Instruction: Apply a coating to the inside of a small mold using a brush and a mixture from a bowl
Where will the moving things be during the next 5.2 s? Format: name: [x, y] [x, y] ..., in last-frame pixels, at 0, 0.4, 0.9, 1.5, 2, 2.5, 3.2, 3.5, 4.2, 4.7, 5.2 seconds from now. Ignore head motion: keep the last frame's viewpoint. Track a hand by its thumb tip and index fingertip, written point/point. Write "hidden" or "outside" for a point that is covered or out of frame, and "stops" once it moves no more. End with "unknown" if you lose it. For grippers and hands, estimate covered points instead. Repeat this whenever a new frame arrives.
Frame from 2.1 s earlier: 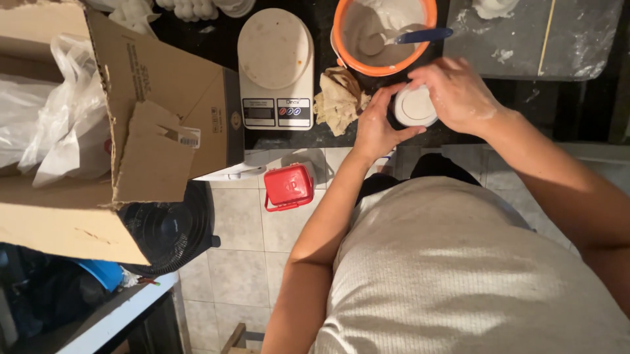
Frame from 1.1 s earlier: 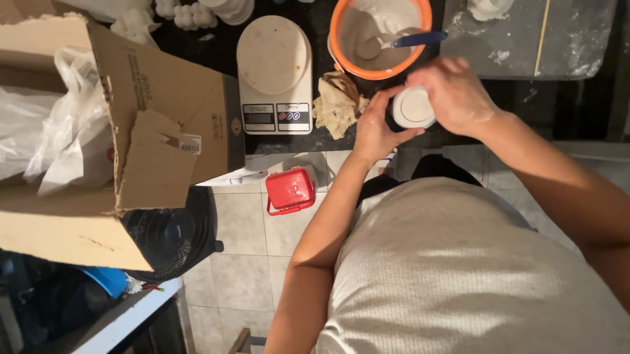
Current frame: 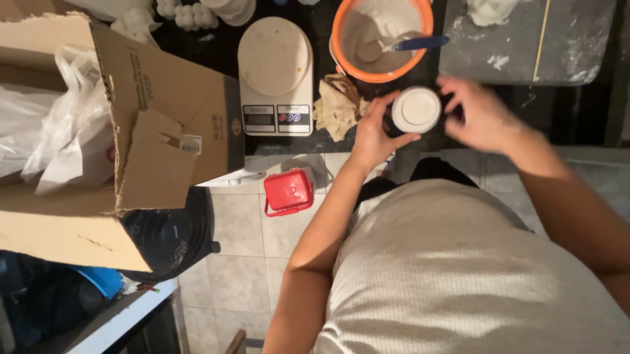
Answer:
small round white mold: [415, 110] [417, 108] [417, 113] [417, 114] [422, 110] [425, 109] [426, 111] stops
left hand: [418, 136]/[398, 93] [419, 135]/[401, 90] [402, 135]/[390, 92] [425, 140]/[397, 96] [417, 139]/[394, 100] [432, 136]/[401, 97] [434, 138]/[403, 100] [427, 138]/[404, 96] [435, 132]/[381, 98] stops
right hand: [448, 116]/[442, 79] [428, 132]/[435, 86] [434, 141]/[443, 114] [441, 112]/[444, 68] [461, 133]/[468, 87] [444, 125]/[468, 74] [437, 133]/[454, 83] [445, 131]/[457, 86] [439, 133]/[461, 78] [437, 135]/[457, 80] [436, 135]/[463, 78]

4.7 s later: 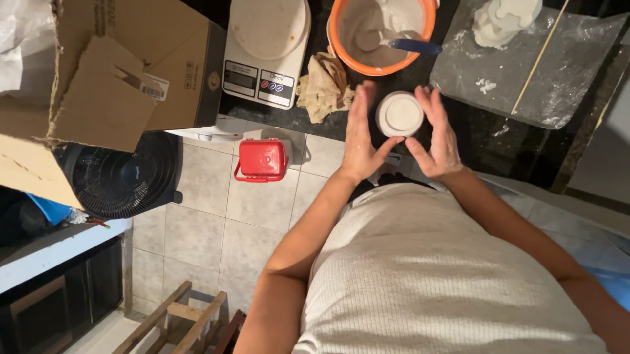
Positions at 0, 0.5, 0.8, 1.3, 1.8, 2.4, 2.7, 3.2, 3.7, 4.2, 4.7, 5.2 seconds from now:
left hand: [404, 136]/[362, 88] [405, 139]/[367, 90] [406, 141]/[366, 91] [379, 121]/[361, 93] [407, 140]/[360, 101] [409, 142]/[364, 100] [408, 142]/[369, 99] [389, 128]/[364, 90] [405, 136]/[362, 97] [405, 134]/[361, 94] [405, 136]/[366, 95] [401, 136]/[360, 96]
right hand: [406, 139]/[437, 90] [405, 139]/[443, 89] [406, 140]/[442, 90] [427, 144]/[463, 101] [413, 144]/[442, 96] [412, 142]/[451, 93] [412, 141]/[453, 93] [424, 147]/[463, 103] [422, 137]/[465, 94] [409, 142]/[446, 94] [408, 141]/[449, 91] [415, 143]/[449, 96]

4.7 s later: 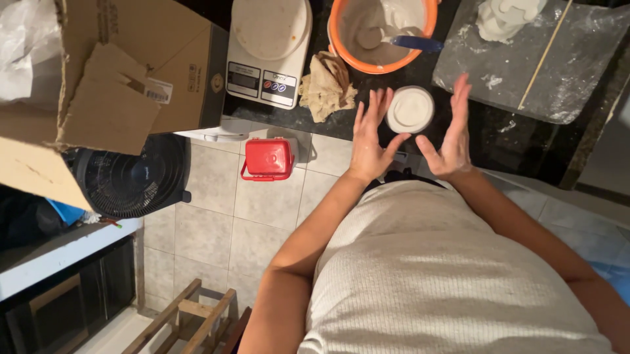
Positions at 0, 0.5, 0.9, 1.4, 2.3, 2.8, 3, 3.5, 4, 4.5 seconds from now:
small round white mold: [409, 110] [408, 107] [407, 108] [409, 107] [404, 101] [401, 101] [402, 101] [404, 102] [403, 104] [402, 99]
left hand: [410, 132]/[370, 91] [406, 132]/[364, 93] [392, 127]/[359, 90] [410, 132]/[376, 87] [397, 128]/[381, 86] [395, 131]/[379, 83] [395, 128]/[381, 80] [399, 124]/[386, 81] [405, 130]/[384, 83] [404, 130]/[378, 79]
right hand: [413, 138]/[455, 86] [420, 139]/[455, 91] [430, 133]/[483, 87] [420, 129]/[438, 90] [413, 125]/[432, 87] [410, 127]/[429, 77] [409, 124]/[423, 77] [414, 118]/[423, 77] [417, 121]/[421, 79] [410, 127]/[426, 73]

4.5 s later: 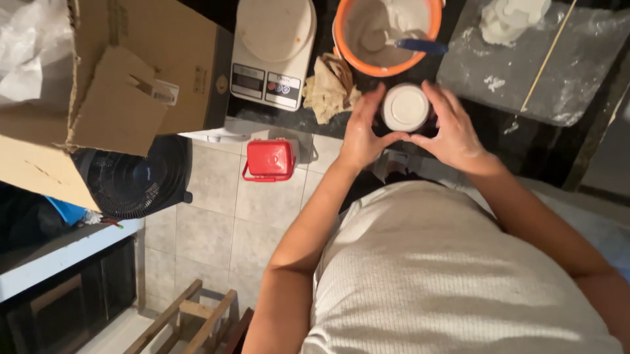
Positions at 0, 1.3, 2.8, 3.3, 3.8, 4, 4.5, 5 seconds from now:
small round white mold: [405, 108] [401, 110] [548, 167] [567, 194] [566, 194] [575, 189] outside [534, 166]
left hand: [407, 138]/[380, 88] [404, 135]/[368, 93] [462, 249]/[464, 77] [459, 284]/[480, 86] [471, 299]/[471, 94] [506, 321]/[445, 157] outside/[474, 305] [480, 299]/[415, 177]
right hand: [412, 135]/[428, 83] [421, 130]/[437, 85] [496, 254]/outside [498, 277]/outside [506, 269]/outside [565, 252]/outside outside [553, 211]/[578, 23]

